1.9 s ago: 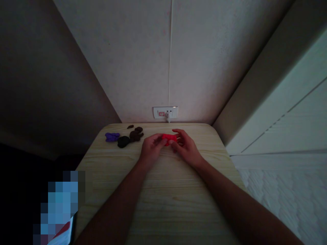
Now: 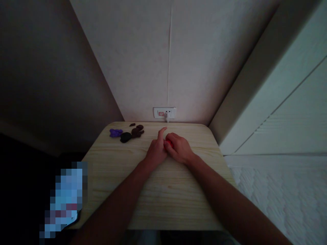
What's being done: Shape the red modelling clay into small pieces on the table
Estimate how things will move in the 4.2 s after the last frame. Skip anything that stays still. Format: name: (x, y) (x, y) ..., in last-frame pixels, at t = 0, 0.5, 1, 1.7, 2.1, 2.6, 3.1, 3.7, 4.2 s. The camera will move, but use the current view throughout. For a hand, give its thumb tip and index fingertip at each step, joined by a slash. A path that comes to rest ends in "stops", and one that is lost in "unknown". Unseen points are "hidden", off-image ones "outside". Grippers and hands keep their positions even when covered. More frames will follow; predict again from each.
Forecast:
large red clay lump: (168, 144) (171, 147) (171, 145) (169, 146) (168, 145) (165, 145) (165, 144) (164, 146) (154, 141)
small red clay piece: hidden hidden hidden hidden hidden hidden hidden (173, 140) (179, 133)
left hand: (168, 145)/(167, 128) (173, 149)/(175, 146) (178, 144)/(173, 151) (173, 136)/(167, 148) (171, 136)/(166, 147) (170, 141)/(166, 149) (169, 139)/(166, 146) (168, 139)/(167, 146) (159, 138)/(161, 144)
right hand: (165, 142)/(166, 146) (170, 135)/(174, 148) (173, 133)/(180, 146) (169, 136)/(173, 145) (170, 133)/(170, 146) (168, 134)/(168, 144) (169, 133)/(172, 141) (166, 137)/(166, 141) (178, 129)/(178, 131)

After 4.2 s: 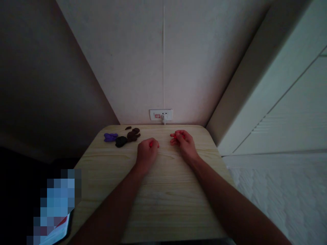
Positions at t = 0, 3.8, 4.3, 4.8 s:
large red clay lump: (151, 144) hidden hidden (153, 109)
small red clay piece: (177, 135) (167, 141) stops
left hand: (157, 141)/(159, 147) (163, 88)/(190, 80) (148, 84)/(169, 91) (139, 83)/(157, 85)
right hand: (176, 131)/(176, 133) (163, 91)/(158, 69) (167, 95)/(144, 71) (167, 93)/(155, 69)

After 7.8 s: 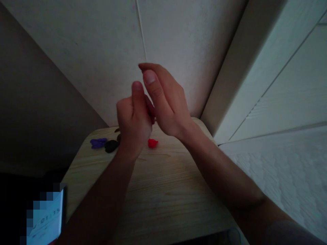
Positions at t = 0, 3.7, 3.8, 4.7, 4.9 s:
right hand: (142, 77)/(130, 69) (116, 131)/(104, 82) (129, 125)/(112, 79) (145, 102)/(124, 69) (160, 92)/(137, 54)

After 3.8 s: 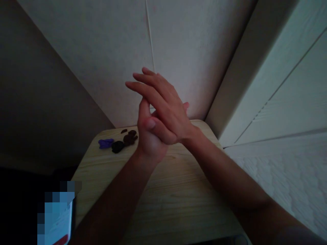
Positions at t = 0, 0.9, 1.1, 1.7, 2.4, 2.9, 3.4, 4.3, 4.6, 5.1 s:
large red clay lump: hidden hidden hidden (176, 111) (166, 100) (161, 91) (155, 91) (155, 96) (153, 97) (149, 88)
left hand: (149, 93)/(153, 70) (133, 81)/(173, 62) (143, 83)/(171, 70) (181, 107)/(185, 100) (171, 93)/(176, 103) (159, 90)/(169, 94) (157, 89)/(159, 87) (152, 93)/(160, 96) (148, 86)/(160, 99) (156, 88)/(144, 85)
right hand: (143, 128)/(126, 84) (157, 106)/(136, 76) (171, 97)/(149, 62) (202, 69)/(185, 56) (166, 79)/(154, 81) (159, 96)/(148, 86) (160, 91)/(149, 83) (149, 99)/(157, 96) (154, 93)/(157, 93) (149, 94)/(157, 87)

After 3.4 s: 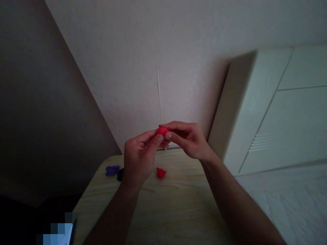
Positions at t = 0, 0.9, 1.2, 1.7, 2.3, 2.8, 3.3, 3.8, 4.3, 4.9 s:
large red clay lump: (163, 133) (163, 136) (162, 137) (159, 132) (158, 137) (160, 130) (158, 140) (158, 129) (159, 135) (158, 131)
left hand: (165, 132)/(166, 128) (161, 134)/(166, 135) (159, 131)/(166, 138) (164, 132)/(155, 129) (157, 130)/(163, 134) (162, 132)/(158, 128) (153, 131)/(159, 138) (159, 130)/(157, 130) (156, 132)/(161, 133) (157, 132)/(156, 129)
right hand: (166, 135)/(159, 128) (159, 139)/(164, 136) (162, 135)/(164, 134) (160, 138)/(164, 131) (160, 137)/(164, 133) (159, 136)/(160, 129) (159, 140)/(155, 139) (161, 132)/(159, 127) (159, 132)/(158, 131) (154, 139)/(152, 130)

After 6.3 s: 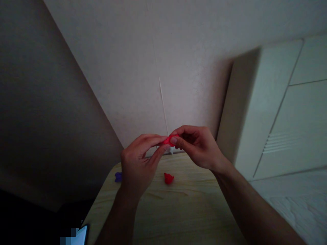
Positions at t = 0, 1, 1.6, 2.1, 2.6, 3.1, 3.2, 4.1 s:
large red clay lump: (170, 140) (166, 141) (165, 141) (163, 142) (163, 141) (168, 137) (167, 136) (172, 141)
left hand: (167, 146)/(168, 140) (168, 145)/(162, 137) (167, 146)/(164, 139) (162, 139)/(161, 137) (161, 138)/(156, 137) (168, 141)/(166, 136) (167, 140)/(165, 133) (171, 141)/(177, 137)
right hand: (169, 140)/(168, 141) (167, 139)/(165, 135) (167, 145)/(166, 140) (166, 143)/(170, 139) (161, 149)/(164, 142) (167, 136)/(171, 135) (166, 135)/(169, 135) (170, 142)/(168, 140)

